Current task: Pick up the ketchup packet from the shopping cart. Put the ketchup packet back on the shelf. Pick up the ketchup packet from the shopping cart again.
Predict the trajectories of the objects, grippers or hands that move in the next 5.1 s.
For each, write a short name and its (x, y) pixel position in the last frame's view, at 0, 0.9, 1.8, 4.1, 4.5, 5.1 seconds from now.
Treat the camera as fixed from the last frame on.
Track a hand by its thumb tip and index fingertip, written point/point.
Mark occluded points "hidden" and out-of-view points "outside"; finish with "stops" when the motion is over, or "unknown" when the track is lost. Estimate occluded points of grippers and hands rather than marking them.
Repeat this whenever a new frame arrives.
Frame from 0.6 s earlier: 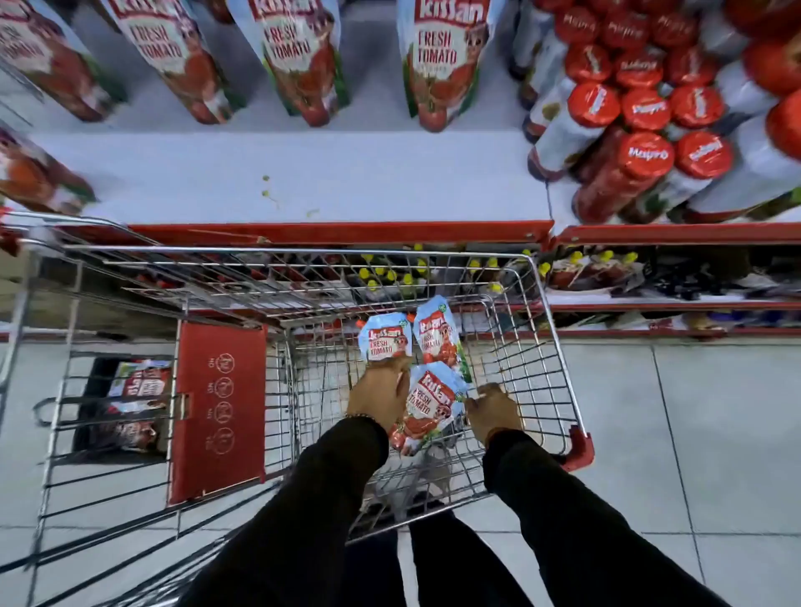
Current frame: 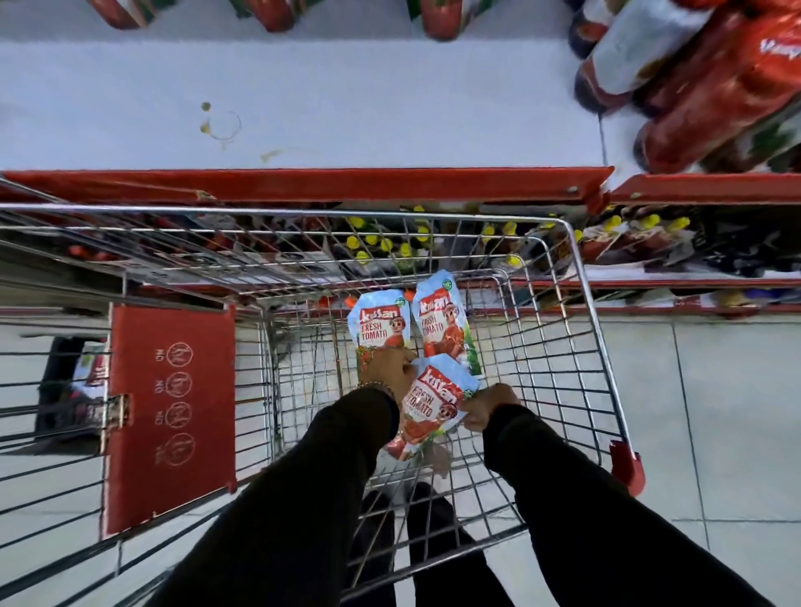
Kissan tomato ketchup pouch: (428, 402) (376, 337) (113, 93) (73, 111) stops
Kissan tomato ketchup pouch: (380, 329) (380, 329) (380, 329) (377, 341) (383, 345) (359, 321)
left hand: (414, 365)/(413, 366) (276, 333)/(284, 333) outside (347, 333)/(350, 336) (348, 327)/(350, 333) (291, 308)/(302, 304)
right hand: (458, 404)/(466, 400) (409, 336)/(411, 320) outside (397, 319)/(402, 321) unknown

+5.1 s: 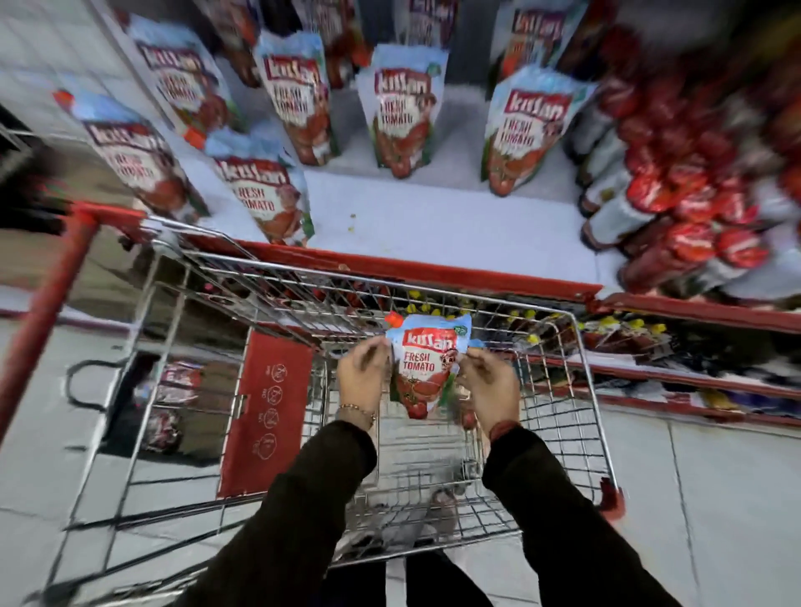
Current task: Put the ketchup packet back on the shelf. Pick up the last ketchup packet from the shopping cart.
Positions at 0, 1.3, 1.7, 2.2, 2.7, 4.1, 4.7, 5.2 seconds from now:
Kissan tomato ketchup pouch: (423, 363) (392, 212) (384, 216) stops
Kissan tomato ketchup pouch: (464, 405) (464, 405) (464, 405) (464, 405) (473, 383) (490, 345) (562, 202) (547, 216)
left hand: (387, 345)/(394, 343) (337, 190)/(338, 188) (349, 246)/(344, 233) (432, 361)/(431, 359) (445, 379)/(448, 383) (447, 336)/(442, 333) (497, 193)/(490, 194) (488, 211)/(482, 214)
right hand: (458, 358)/(456, 359) (430, 205)/(432, 199) (441, 248)/(448, 238) (497, 365)/(496, 359) (490, 369)/(489, 367) (526, 339)/(526, 330) (593, 206)/(604, 200) (573, 221)/(579, 216)

